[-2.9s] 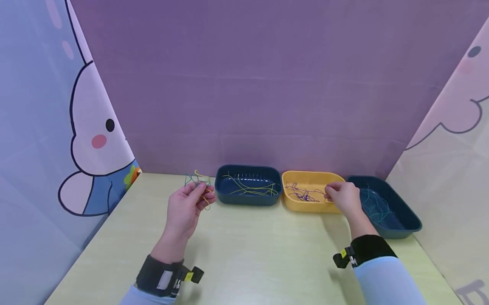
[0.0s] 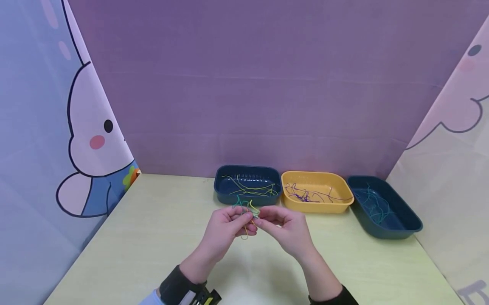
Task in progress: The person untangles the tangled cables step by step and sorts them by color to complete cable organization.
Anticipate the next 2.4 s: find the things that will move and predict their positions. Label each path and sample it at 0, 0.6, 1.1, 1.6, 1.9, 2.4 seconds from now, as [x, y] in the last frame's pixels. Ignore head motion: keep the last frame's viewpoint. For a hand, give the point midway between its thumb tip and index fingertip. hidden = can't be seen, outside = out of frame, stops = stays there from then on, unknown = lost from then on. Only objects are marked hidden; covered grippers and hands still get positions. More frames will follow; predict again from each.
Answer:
thin yellow cable: [251, 216] [252, 214] [242, 209] [227, 199] [219, 194] hidden
thin green cable: [244, 205] [247, 205] [263, 197] [302, 189] [310, 185] hidden
left hand: [250, 212] [250, 212] [242, 206] [226, 196] [219, 191] unknown
right hand: [255, 213] [257, 213] [277, 204] [311, 192] [319, 190] unknown

